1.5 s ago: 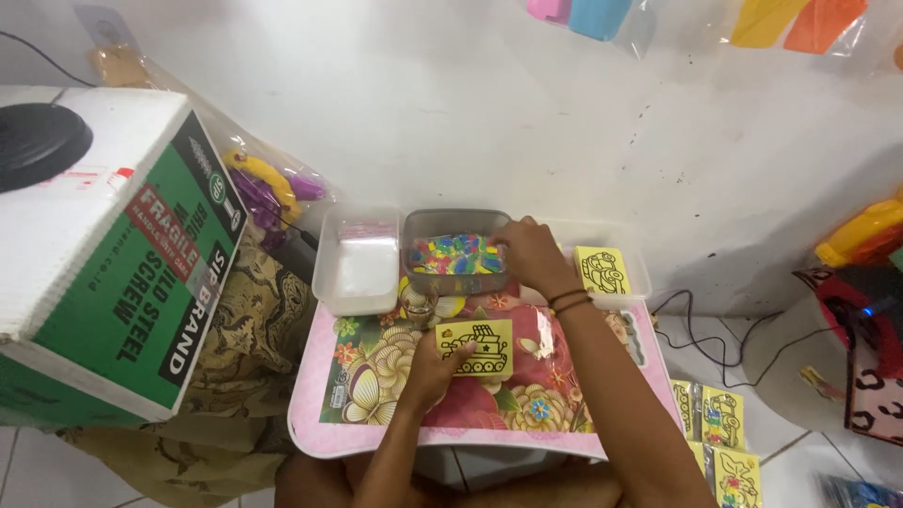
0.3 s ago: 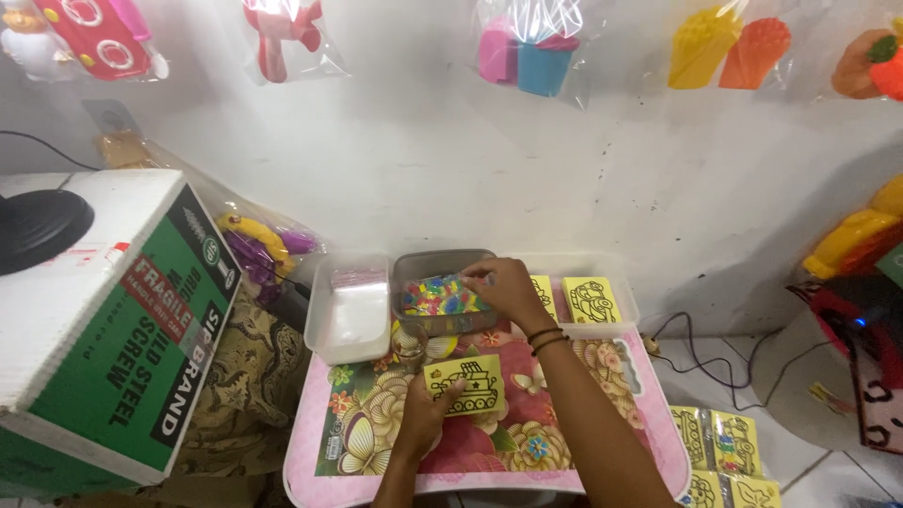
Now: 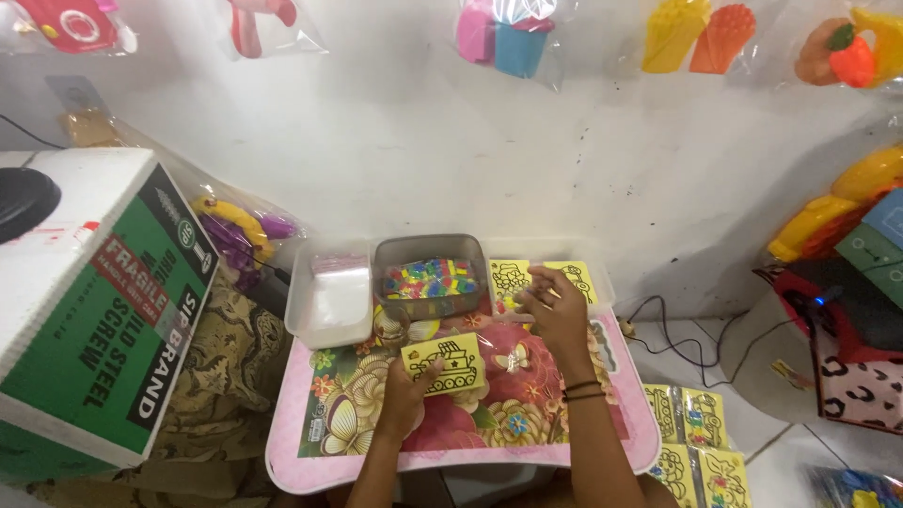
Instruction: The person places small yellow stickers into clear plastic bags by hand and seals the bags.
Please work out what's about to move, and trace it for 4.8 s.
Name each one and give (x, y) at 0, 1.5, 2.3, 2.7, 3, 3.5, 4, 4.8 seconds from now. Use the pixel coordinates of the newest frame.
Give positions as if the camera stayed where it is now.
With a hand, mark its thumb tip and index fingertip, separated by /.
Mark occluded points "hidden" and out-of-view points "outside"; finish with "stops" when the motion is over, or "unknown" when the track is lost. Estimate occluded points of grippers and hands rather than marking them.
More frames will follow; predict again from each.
yellow tank sticker in clear plastic bag: (446, 365) (450, 368) (455, 376) stops
small packet of multicoloured pieces: (536, 292) (462, 356) (451, 361) stops
left hand: (440, 365)/(439, 357) (450, 365)/(445, 363) (451, 370)/(452, 367) (454, 371)/(453, 369) (444, 365)/(451, 372) stops
right hand: (519, 299)/(530, 272) (484, 347)/(498, 331) (468, 361)/(469, 352) (468, 360)/(472, 355) (469, 360)/(478, 360) (460, 370)/(472, 364) (464, 365)/(477, 362) (466, 358)/(477, 361)

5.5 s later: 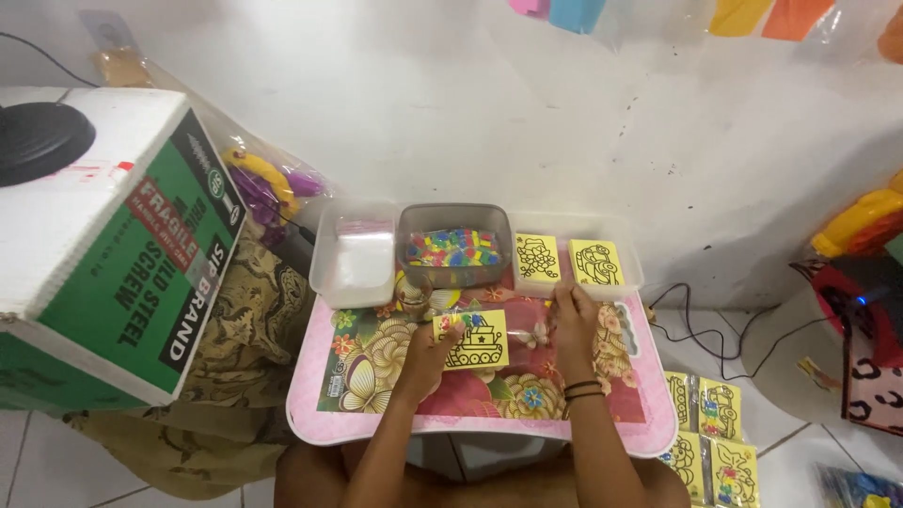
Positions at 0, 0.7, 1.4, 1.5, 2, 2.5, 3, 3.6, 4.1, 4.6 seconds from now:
right hand: (562, 285)/(551, 301) (417, 311)/(419, 304) (427, 294)/(421, 289) (438, 289)/(427, 279) (571, 307)/(573, 312) (551, 327)/(552, 328) (551, 331)/(555, 329) (556, 331)/(560, 329) (543, 341)/(539, 331) (502, 337)/(507, 324)

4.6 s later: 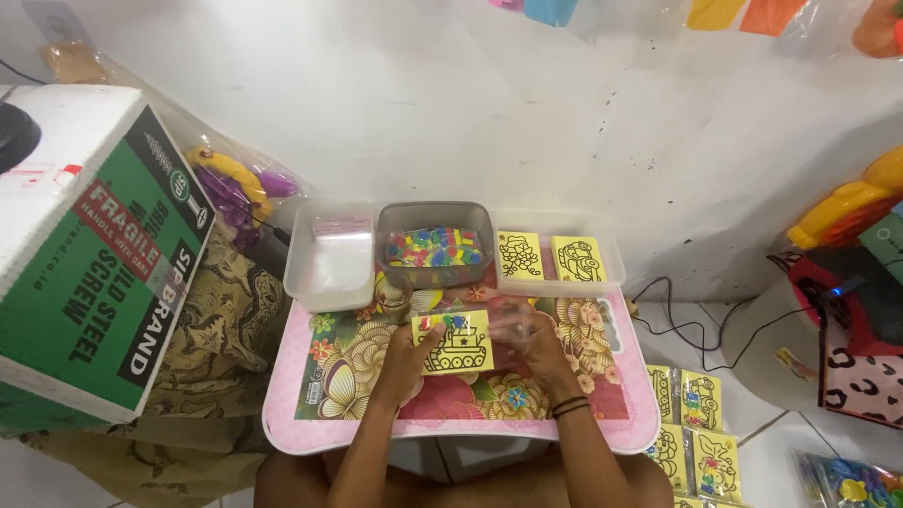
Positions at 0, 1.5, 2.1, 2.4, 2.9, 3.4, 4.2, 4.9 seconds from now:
yellow tank sticker in clear plastic bag: (453, 343) (454, 341) (453, 341) (453, 343) (454, 342) (474, 327) (480, 351) (470, 348)
small packet of multicoloured pieces: (443, 325) (445, 323) (445, 323) (445, 325) (443, 322) (465, 323) (474, 362) (466, 358)
left hand: (443, 325)/(446, 337) (455, 335)/(451, 333) (455, 335)/(450, 333) (454, 336)/(450, 335) (456, 335)/(450, 334) (455, 335)/(459, 336) (449, 327)/(455, 321) (446, 325)/(446, 316)
right hand: (484, 335)/(489, 322) (478, 338)/(472, 344) (480, 340)/(467, 339) (481, 341)/(468, 341) (498, 326)/(481, 332) (502, 322)/(547, 278) (497, 331)/(515, 285) (492, 338)/(508, 288)

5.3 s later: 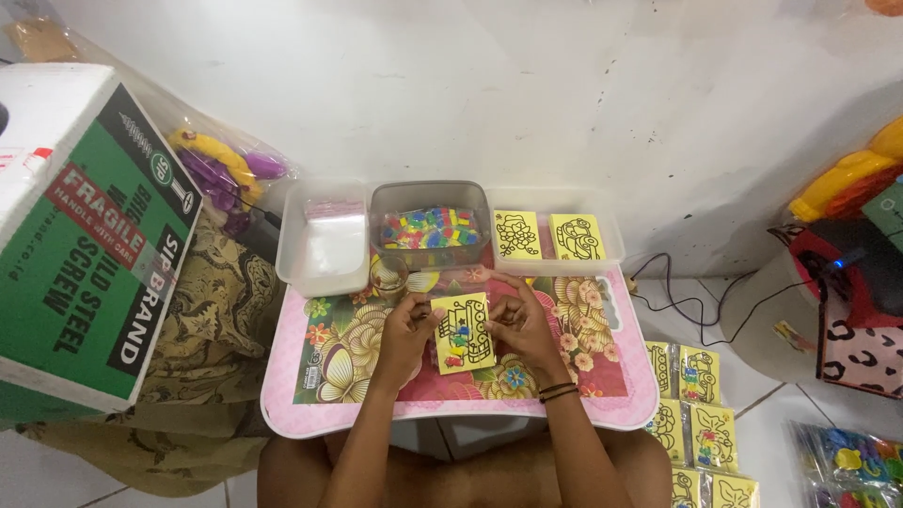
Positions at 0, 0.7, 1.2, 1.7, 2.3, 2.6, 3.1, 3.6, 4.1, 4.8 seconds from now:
yellow tank sticker in clear plastic bag: (463, 333) (470, 341) (469, 342) (469, 343) (469, 342) (472, 343) (473, 344) (470, 360) (471, 371) (466, 357)
small packet of multicoloured pieces: (457, 343) (464, 352) (462, 354) (463, 353) (463, 352) (465, 353) (466, 355) (462, 370) (463, 379) (459, 367)
left hand: (441, 311)/(439, 302) (439, 309)/(430, 299) (443, 312)/(432, 296) (442, 311)/(431, 295) (440, 310)/(446, 301) (441, 309)/(445, 309) (439, 308)/(448, 307) (447, 316)/(454, 327) (457, 326)/(458, 337) (445, 311)/(449, 329)
right hand: (483, 327)/(496, 274) (487, 314)/(489, 277) (487, 317)/(494, 288) (488, 318)/(500, 278) (488, 311)/(486, 300) (489, 312)/(492, 309) (490, 313)/(493, 310) (476, 323)/(474, 319) (475, 331)/(476, 334) (482, 316)/(485, 328)

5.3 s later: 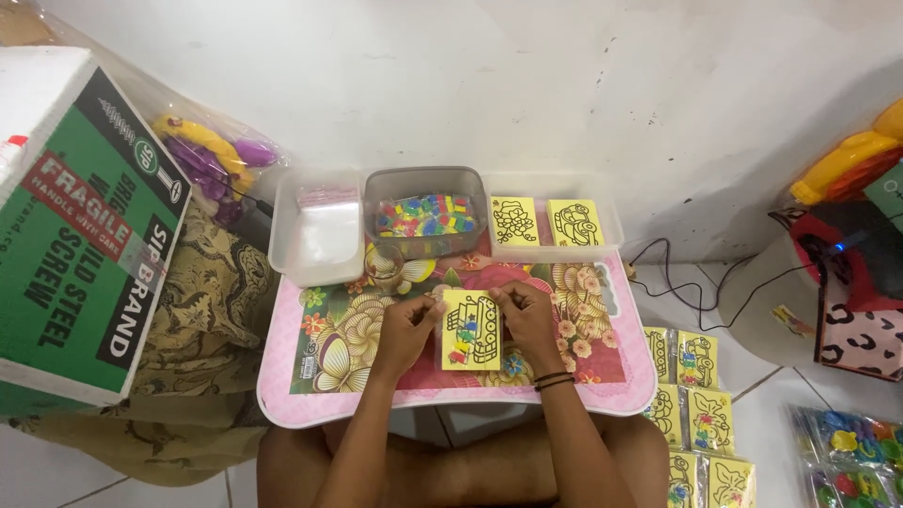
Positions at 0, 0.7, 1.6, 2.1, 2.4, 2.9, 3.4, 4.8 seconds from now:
yellow tank sticker in clear plastic bag: (470, 330) (466, 310) (461, 314) (466, 309) (477, 303) (494, 290) (606, 319) (741, 439)
small packet of multicoloured pieces: (463, 340) (460, 320) (458, 323) (462, 318) (473, 312) (485, 297) (601, 329) (744, 465)
right hand: (491, 290)/(490, 300) (492, 295)/(487, 297) (478, 304)/(488, 306) (487, 297)/(491, 301) (498, 290)/(502, 295) (514, 283)/(519, 290) (645, 319)/(645, 322) (786, 445)/(792, 439)

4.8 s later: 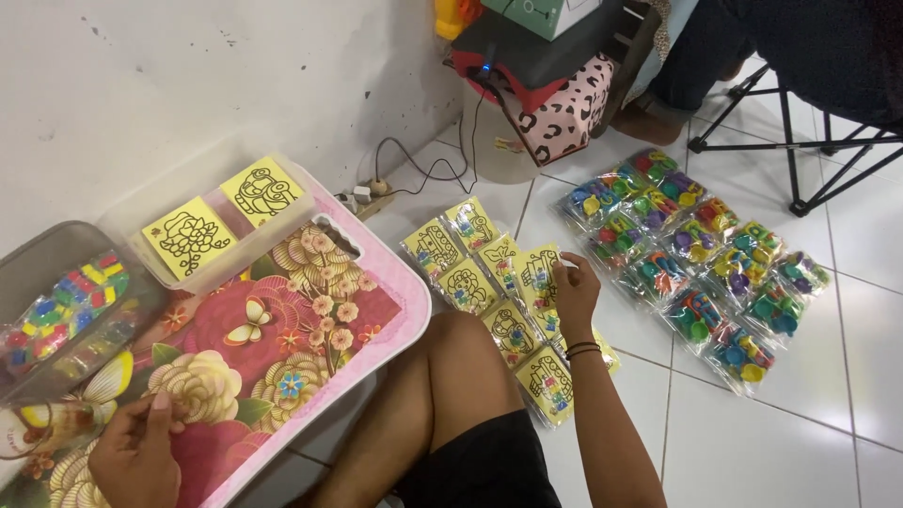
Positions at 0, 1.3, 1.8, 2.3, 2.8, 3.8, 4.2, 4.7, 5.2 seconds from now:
yellow tank sticker in clear plastic bag: (538, 279) (508, 326) (502, 322) (504, 335) (504, 335) (504, 335) (504, 335) hidden hidden
left hand: (160, 403)/(165, 402) (155, 400)/(158, 402) (156, 401)/(161, 404) (158, 398)/(164, 403) (161, 395)/(169, 399) (160, 403)/(166, 400) (156, 416)/(168, 415) (145, 424)/(163, 417) outside
right hand: (557, 266)/(559, 256) (516, 318)/(519, 315) (494, 329)/(508, 310) (513, 322)/(526, 304) (509, 324)/(526, 296) (456, 265)/(464, 232) (210, 348)/(209, 330) (208, 348)/(227, 342) (196, 348)/(216, 346)

